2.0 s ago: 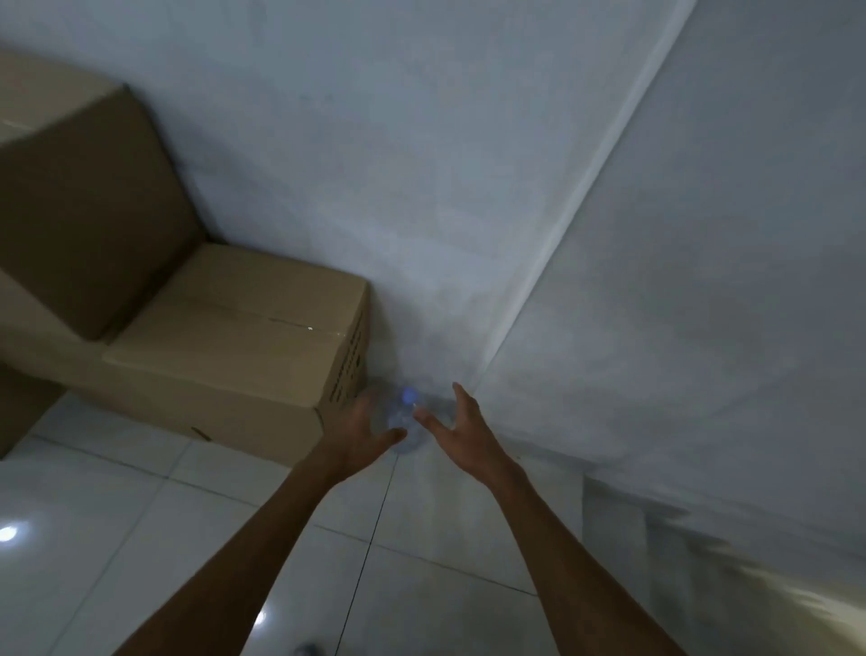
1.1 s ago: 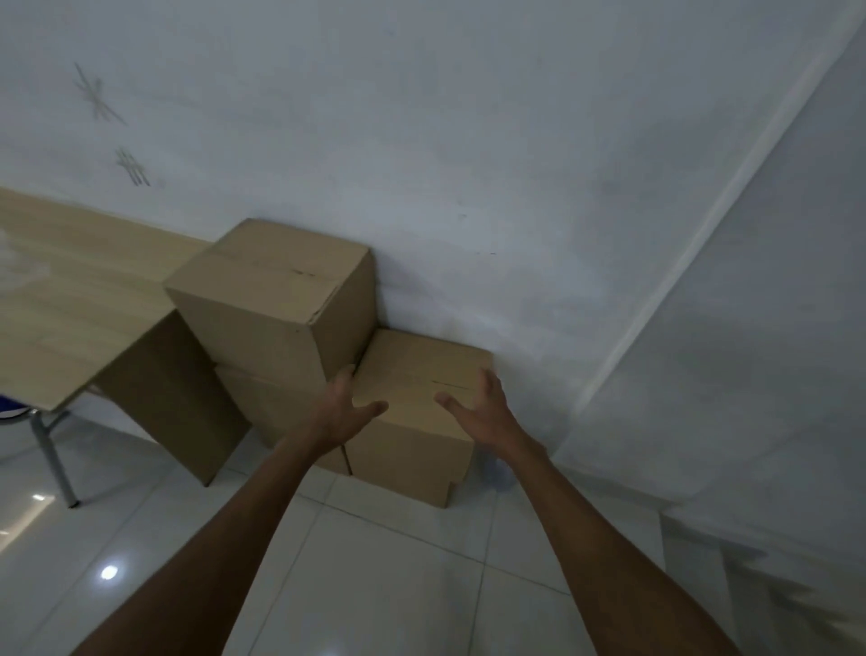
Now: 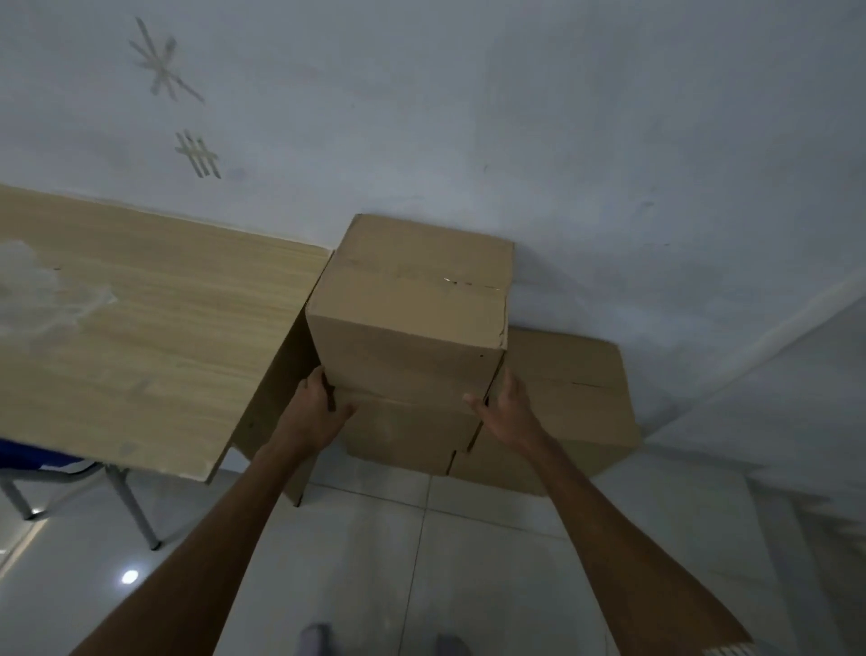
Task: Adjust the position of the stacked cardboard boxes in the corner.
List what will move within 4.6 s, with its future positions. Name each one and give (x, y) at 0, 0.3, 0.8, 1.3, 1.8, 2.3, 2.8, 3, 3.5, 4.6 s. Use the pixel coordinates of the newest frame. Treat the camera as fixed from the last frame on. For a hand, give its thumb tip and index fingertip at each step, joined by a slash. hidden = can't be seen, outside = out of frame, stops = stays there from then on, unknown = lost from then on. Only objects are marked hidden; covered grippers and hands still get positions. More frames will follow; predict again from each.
brown cardboard box: (403, 422) (403, 422) (403, 422) (403, 422) (404, 419) (407, 410) (407, 409) (406, 407) stops
left hand: (356, 405)/(321, 368) (325, 391)/(297, 354) (341, 420)/(327, 386) (360, 436)/(355, 405) (360, 431)/(358, 406) (361, 421)/(365, 397) (357, 414)/(361, 391) (353, 411)/(358, 389) (350, 407)/(358, 386) (354, 422)/(328, 397)
right hand: (466, 393)/(511, 369) (430, 397)/(478, 381) (422, 431)/(465, 409) (418, 450)/(442, 425) (430, 439)/(452, 420) (434, 435)/(450, 413) (427, 431)/(442, 412) (426, 432)/(440, 412) (436, 442)/(445, 420) (440, 437)/(459, 424)

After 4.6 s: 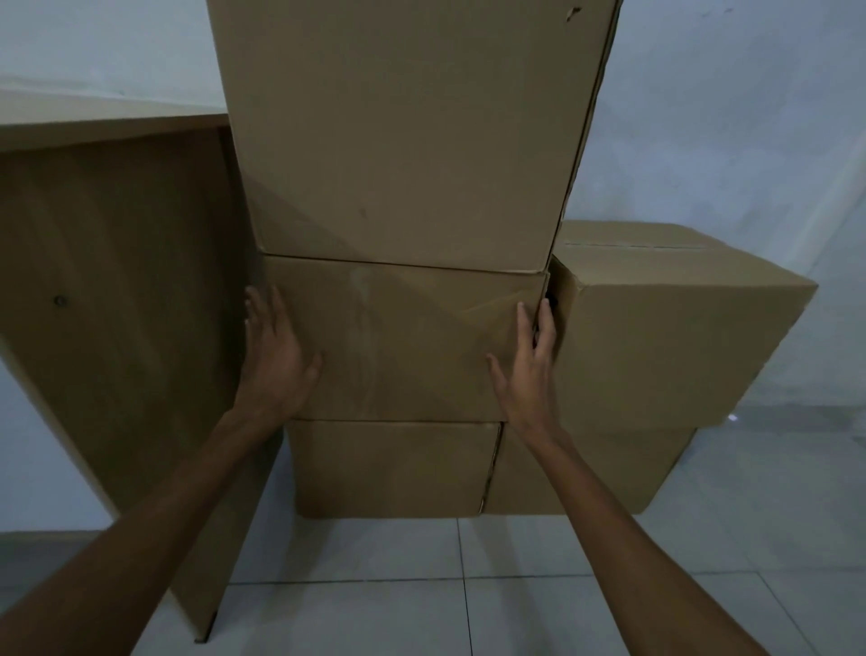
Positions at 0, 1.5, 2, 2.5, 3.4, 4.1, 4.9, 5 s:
left hand: (323, 350)/(267, 289) (295, 334)/(268, 303) (302, 331)/(259, 303) (306, 343)/(256, 299) (302, 310)/(237, 263) (304, 244)/(244, 186) (297, 254)/(235, 187) (304, 257)/(234, 186)
right hand: (491, 352)/(525, 303) (472, 343)/(530, 300) (481, 353)/(522, 296) (483, 351)/(525, 296) (509, 316)/(553, 276) (493, 236)/(563, 165) stops

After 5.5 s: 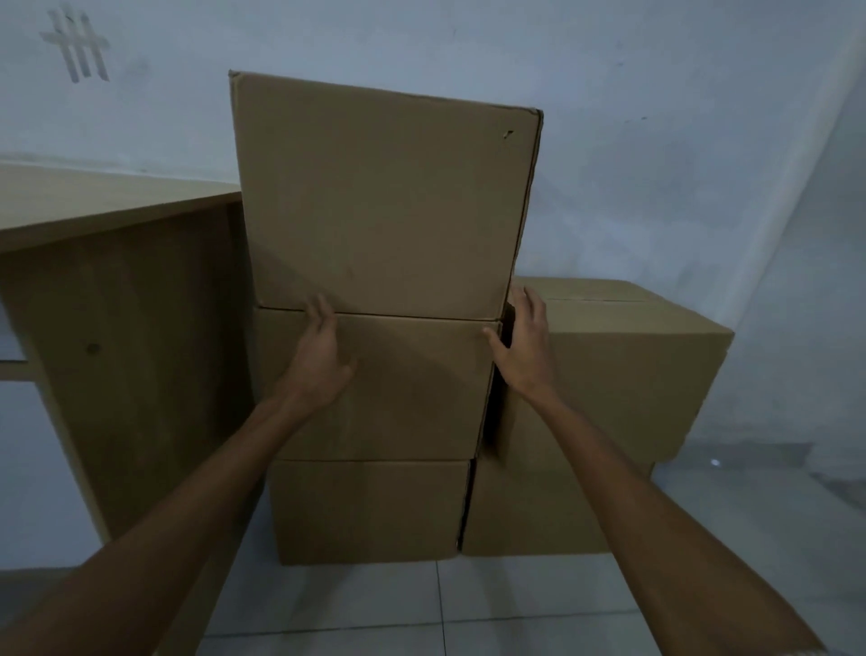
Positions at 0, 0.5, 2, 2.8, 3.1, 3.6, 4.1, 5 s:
left hand: (356, 357)/(315, 293) (467, 368)/(462, 308) (590, 354)/(572, 309) (570, 347)/(555, 306) (569, 349)/(556, 309) (549, 371)/(555, 311) stops
right hand: (488, 326)/(517, 282) (577, 346)/(599, 311) (650, 339)/(665, 314) (634, 336)/(650, 315) stops

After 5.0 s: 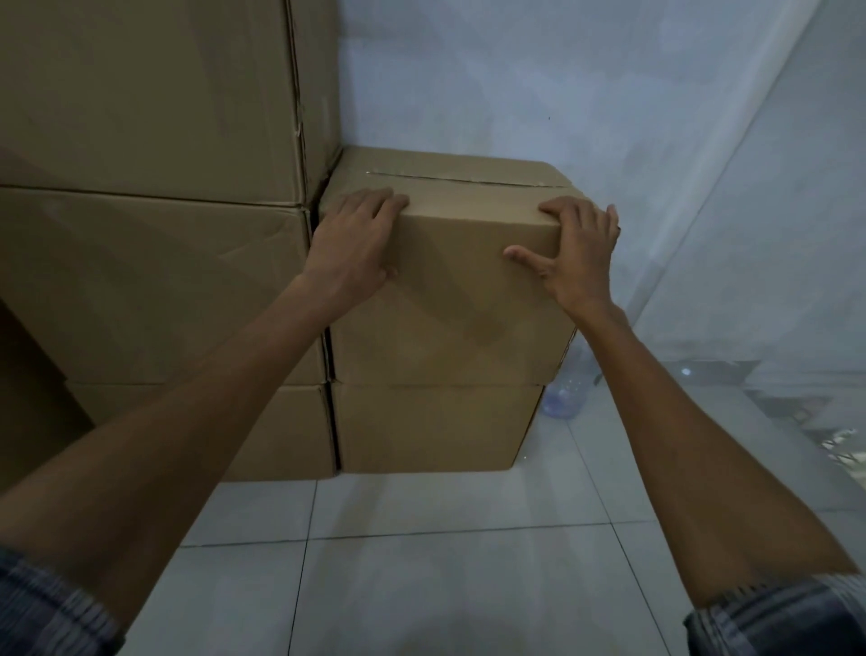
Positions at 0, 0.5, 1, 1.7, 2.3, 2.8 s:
brown cardboard box: (451, 277) (455, 277) (455, 280) (452, 277) (453, 279) (451, 233)
left hand: (389, 277)/(397, 199) (398, 277)/(394, 201) (371, 278)/(390, 204) (367, 275)/(387, 204) (353, 273)/(388, 206) (375, 242)/(371, 167)
right hand: (505, 242)/(546, 207) (543, 254)/(598, 213) (537, 253)/(587, 214) (536, 252)/(586, 215) (536, 253)/(591, 214) (555, 207)/(576, 198)

